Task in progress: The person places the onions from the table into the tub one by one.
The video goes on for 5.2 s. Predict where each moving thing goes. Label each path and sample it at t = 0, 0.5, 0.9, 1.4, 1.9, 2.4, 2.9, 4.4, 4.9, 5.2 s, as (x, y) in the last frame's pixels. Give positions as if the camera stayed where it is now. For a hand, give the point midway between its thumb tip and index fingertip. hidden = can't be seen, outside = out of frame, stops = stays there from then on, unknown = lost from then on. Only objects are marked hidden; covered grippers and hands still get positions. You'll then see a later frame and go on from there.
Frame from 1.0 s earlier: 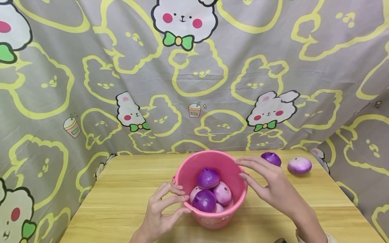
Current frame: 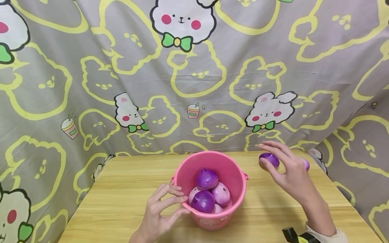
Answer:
pale purple and white onion: (305, 165) (305, 165) (305, 165) (305, 165) (305, 165) (305, 165) (305, 165) (296, 165) stops
right hand: (263, 156) (274, 151) (283, 149) (289, 150) (293, 152) (293, 155) (295, 158) (292, 165) stops

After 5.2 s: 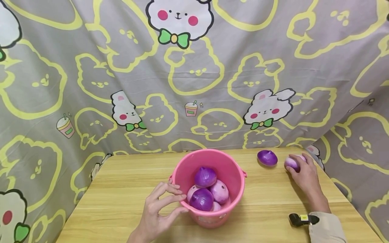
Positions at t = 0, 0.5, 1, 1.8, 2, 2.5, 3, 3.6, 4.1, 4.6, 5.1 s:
pale purple and white onion: (295, 163) (296, 161) (298, 157) (303, 150) (303, 149) (306, 146) (307, 144) (305, 142) (303, 141) (300, 141) (296, 143)
right hand: (292, 162) (293, 161) (296, 157) (300, 151) (301, 150) (302, 146) (304, 145) (302, 143) (299, 143) (297, 143) (295, 145)

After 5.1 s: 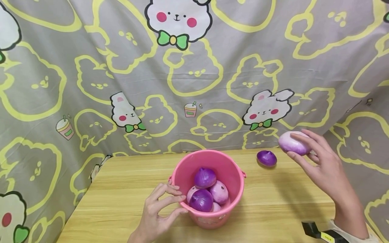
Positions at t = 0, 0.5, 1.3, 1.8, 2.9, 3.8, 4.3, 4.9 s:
pale purple and white onion: (295, 143) (288, 145) (279, 149) (274, 153) (257, 161) (243, 168) (237, 172) (231, 175)
right hand: (293, 145) (288, 148) (282, 153) (279, 157) (264, 163) (249, 172) (242, 178) (234, 182)

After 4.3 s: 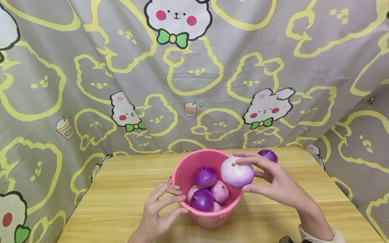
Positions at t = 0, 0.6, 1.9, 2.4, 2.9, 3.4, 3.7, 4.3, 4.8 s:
pale purple and white onion: (237, 172) (231, 175) (227, 183) (222, 195) stops
right hand: (242, 178) (235, 182) (226, 188) (226, 192) (230, 184) (239, 172) (243, 167) (247, 160) (252, 155)

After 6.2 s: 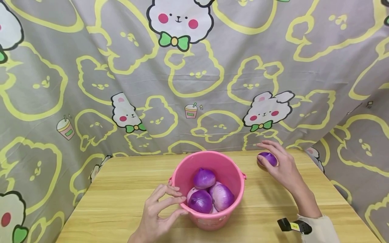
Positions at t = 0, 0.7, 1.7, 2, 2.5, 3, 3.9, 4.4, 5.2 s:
right hand: (260, 153) (261, 152) (264, 153) (264, 153) (264, 155) (264, 158) (263, 160) stops

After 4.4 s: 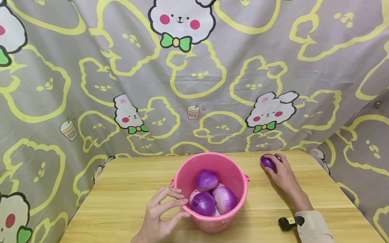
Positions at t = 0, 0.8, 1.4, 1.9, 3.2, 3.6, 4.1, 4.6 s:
dark purple onion: (270, 161) (270, 162) (270, 162) (272, 159) (274, 152) (275, 150) (275, 149) (277, 147)
right hand: (268, 163) (268, 163) (269, 163) (269, 160) (271, 154) (271, 153) stops

